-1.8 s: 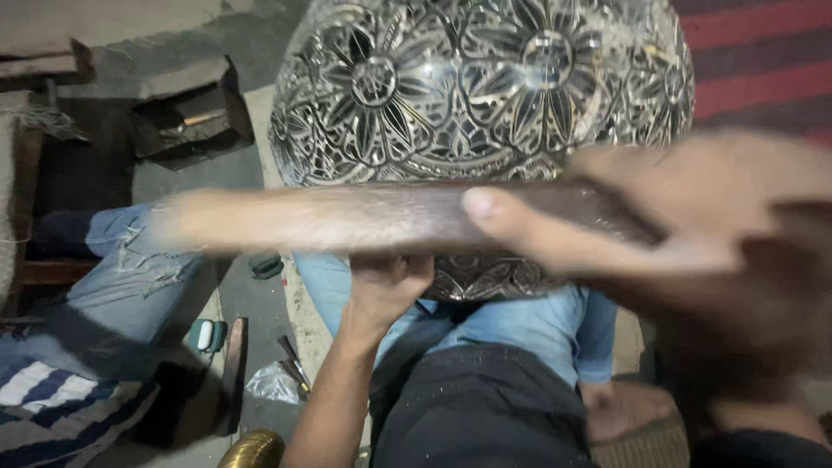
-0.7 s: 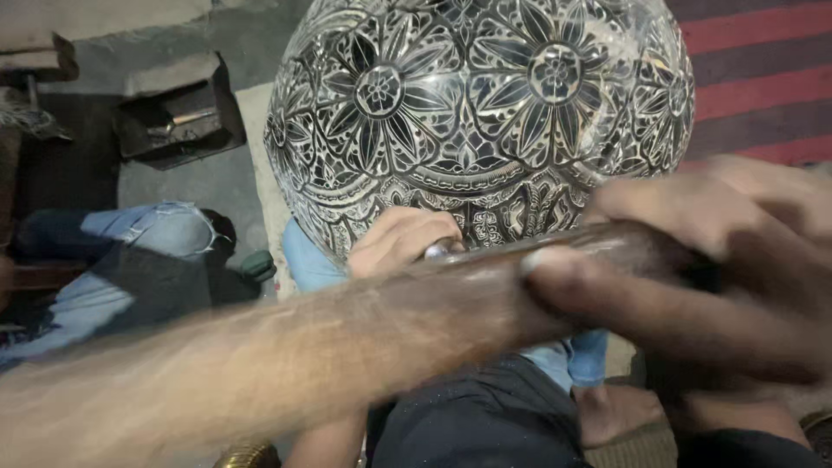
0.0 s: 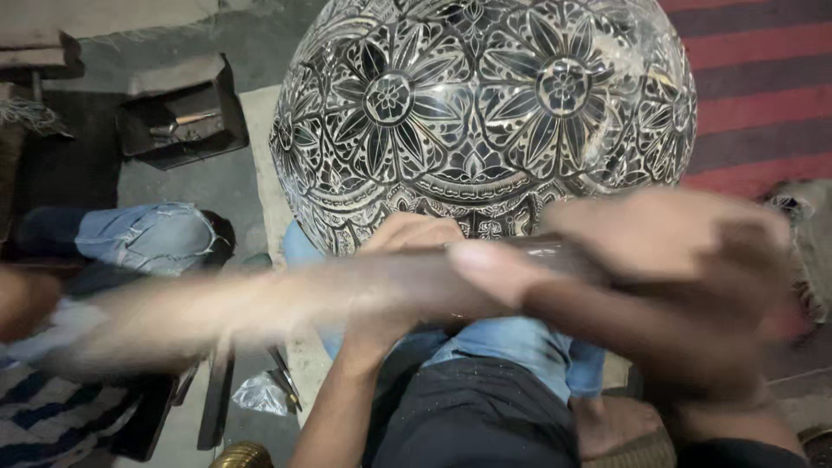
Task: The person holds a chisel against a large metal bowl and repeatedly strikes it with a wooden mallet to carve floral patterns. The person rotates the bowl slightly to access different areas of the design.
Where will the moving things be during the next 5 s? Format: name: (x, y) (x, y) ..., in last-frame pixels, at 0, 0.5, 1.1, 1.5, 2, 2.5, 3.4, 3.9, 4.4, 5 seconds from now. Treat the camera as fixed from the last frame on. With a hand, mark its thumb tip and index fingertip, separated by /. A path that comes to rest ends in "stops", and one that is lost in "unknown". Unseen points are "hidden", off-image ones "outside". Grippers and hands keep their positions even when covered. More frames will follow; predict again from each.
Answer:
wooden mallet stick: (364, 292) (538, 153) (365, 256) (404, 255) (381, 278) (351, 345) (376, 310) (410, 319) (410, 350) (709, 192)
small metal chisel: (393, 252) (360, 249) hidden hidden hidden hidden hidden (451, 273) (442, 289) (437, 255)
left hand: (461, 279)/(454, 239) (406, 252)/(389, 234) (436, 258)/(436, 245) (447, 270)/(438, 250) (455, 280)/(440, 248) (464, 280)/(444, 238) (461, 295)/(442, 250) (463, 287)/(447, 254) (457, 281)/(450, 260) (437, 264)/(441, 238)
right hand: (542, 229)/(519, 184) (619, 211)/(626, 161) (528, 212)/(525, 169) (500, 283)/(479, 202) (500, 271)/(564, 225) (532, 269)/(530, 223) (527, 284)/(465, 245) (543, 343)/(478, 317) (567, 358)/(503, 314) (641, 288)/(680, 259)

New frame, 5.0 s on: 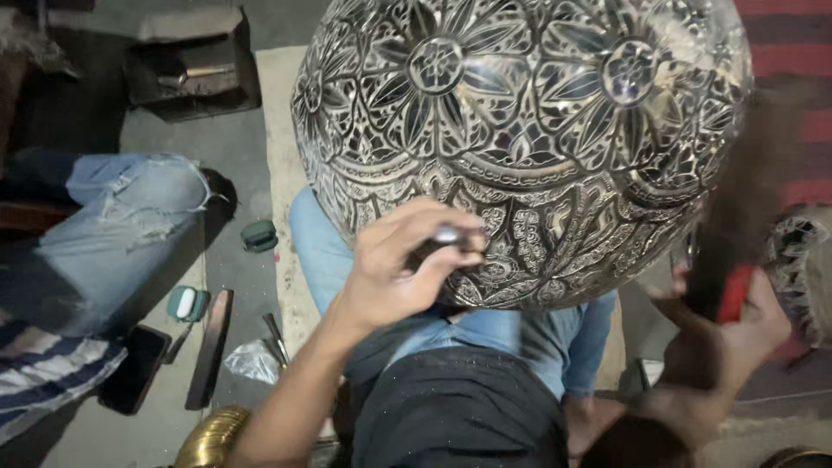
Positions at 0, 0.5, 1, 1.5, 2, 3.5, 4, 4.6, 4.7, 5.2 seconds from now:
wooden mallet stick: (744, 202) (768, 291) (578, 193) (563, 229) (606, 211) (647, 190) (590, 225) (555, 213) (647, 190) (785, 211)
small metal chisel: (455, 239) (526, 232) hidden hidden hidden hidden hidden hidden hidden (416, 202)
left hand: (453, 249)/(461, 221) (505, 242)/(526, 225) (468, 234)/(474, 216) (462, 246)/(486, 206) (463, 249)/(495, 213) (466, 248)/(513, 213) (482, 246)/(516, 203) (476, 239)/(494, 197) (471, 241)/(498, 193) (446, 223)/(434, 201)
right hand: (656, 295)/(701, 269) (681, 291)/(738, 271) (709, 256)/(707, 175) (684, 255)/(643, 154) (703, 274)/(669, 174) (703, 247)/(727, 133) (709, 263)/(699, 155) (702, 262)/(678, 197) (709, 258)/(704, 206) (660, 258)/(723, 232)

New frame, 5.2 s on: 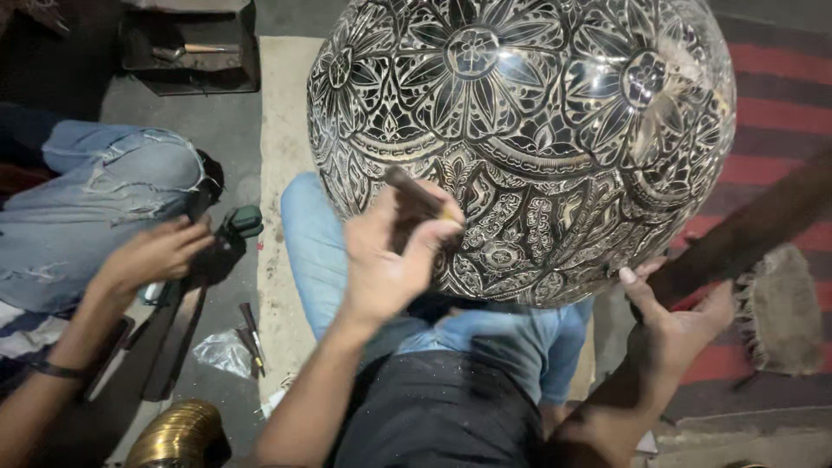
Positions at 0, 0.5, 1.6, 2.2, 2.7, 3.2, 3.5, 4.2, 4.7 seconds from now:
wooden mallet stick: (747, 234) (587, 210) (391, 276) (436, 268) (398, 278) (384, 303) (411, 294) (439, 273) (688, 237)
small metal chisel: (422, 196) (447, 232) hidden hidden hidden hidden hidden hidden (428, 227)
left hand: (449, 220)/(440, 197) (463, 234)/(457, 224) (464, 266)/(458, 237) (465, 269)/(456, 237) (464, 277)/(446, 228) (461, 262)/(458, 238) (463, 266)/(457, 246) (465, 264)/(459, 242) (442, 243)/(442, 220)
right hand: (638, 270)/(694, 250) (641, 275)/(685, 229) (543, 288)/(542, 222) (529, 305)/(528, 244) (579, 300)/(581, 248) (524, 300)/(527, 242) (536, 295)/(503, 279) (540, 275)/(476, 270) (610, 289)/(667, 255)

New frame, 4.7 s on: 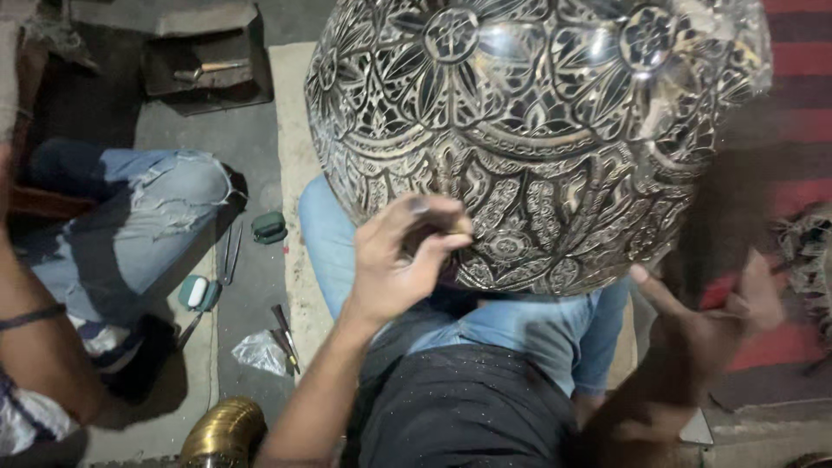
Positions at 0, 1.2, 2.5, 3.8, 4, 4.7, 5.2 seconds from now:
wooden mallet stick: (728, 208) (448, 209) (465, 224) (442, 236) (438, 271) (446, 229) (444, 229)
left hand: (451, 234)/(449, 210) (457, 225)/(465, 204) (463, 233)/(478, 212) (462, 234)/(467, 207) (466, 240)/(472, 211) (460, 227)/(463, 194) (458, 231)/(461, 204)
right hand: (640, 272)/(704, 230) (595, 249)/(588, 173) (600, 232)/(590, 189) (616, 236)/(580, 206) (599, 223)/(567, 201) (570, 227)/(556, 204) (582, 233)/(545, 216)

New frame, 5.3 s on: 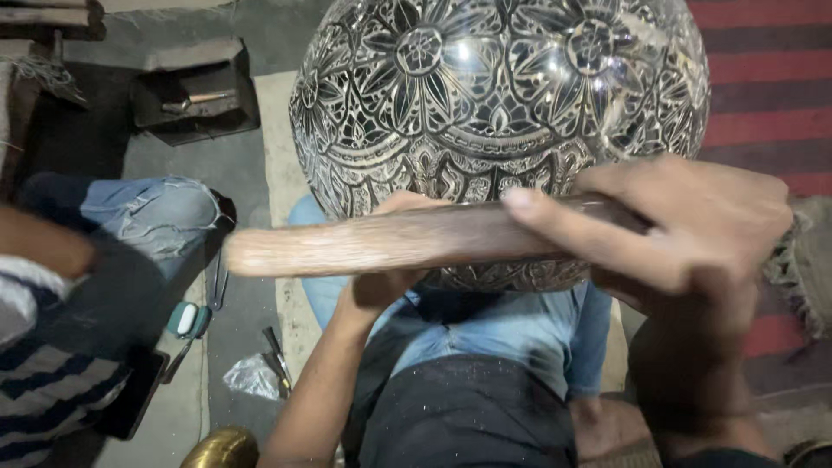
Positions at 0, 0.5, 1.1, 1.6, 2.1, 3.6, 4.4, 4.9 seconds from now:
wooden mallet stick: (435, 237) (359, 304) (723, 239) (426, 212) (414, 240) (364, 327) (336, 292) (401, 251)
small metal chisel: hidden hidden (417, 245) hidden hidden (431, 263) hidden hidden
left hand: (445, 246)/(443, 217) (445, 246)/(446, 222) (433, 242)/(426, 223) (431, 253)/(434, 240) (437, 271)/(438, 246) (461, 272)/(449, 237) (434, 265)/(429, 237) (432, 255)/(419, 230)
right hand: (578, 236)/(545, 219) (537, 219)/(501, 190) (637, 283)/(685, 242) (644, 178)/(636, 205) (477, 253)/(534, 239) (489, 301)/(419, 263) (488, 242)/(447, 194) (510, 234)/(482, 196)

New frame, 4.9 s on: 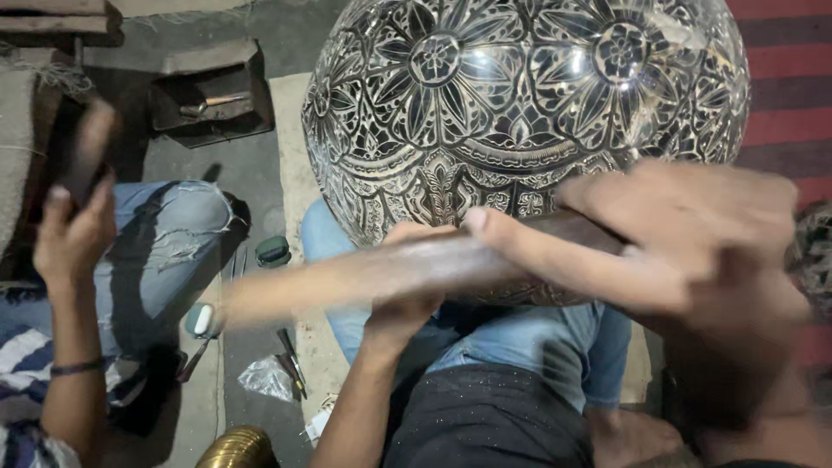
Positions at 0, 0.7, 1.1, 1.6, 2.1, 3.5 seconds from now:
wooden mallet stick: (416, 266) (765, 284) (494, 256) (394, 341) (401, 292) (371, 271)
left hand: (447, 262)/(434, 237) (433, 250)/(428, 230) (453, 268)/(435, 237) (398, 252)/(434, 241) (454, 266)/(440, 245) (451, 246)/(445, 222)
right hand: (531, 250)/(502, 210) (697, 305)/(724, 264) (635, 243)/(667, 177) (515, 301)/(453, 281) (492, 299)/(430, 276) (562, 227)/(536, 198)

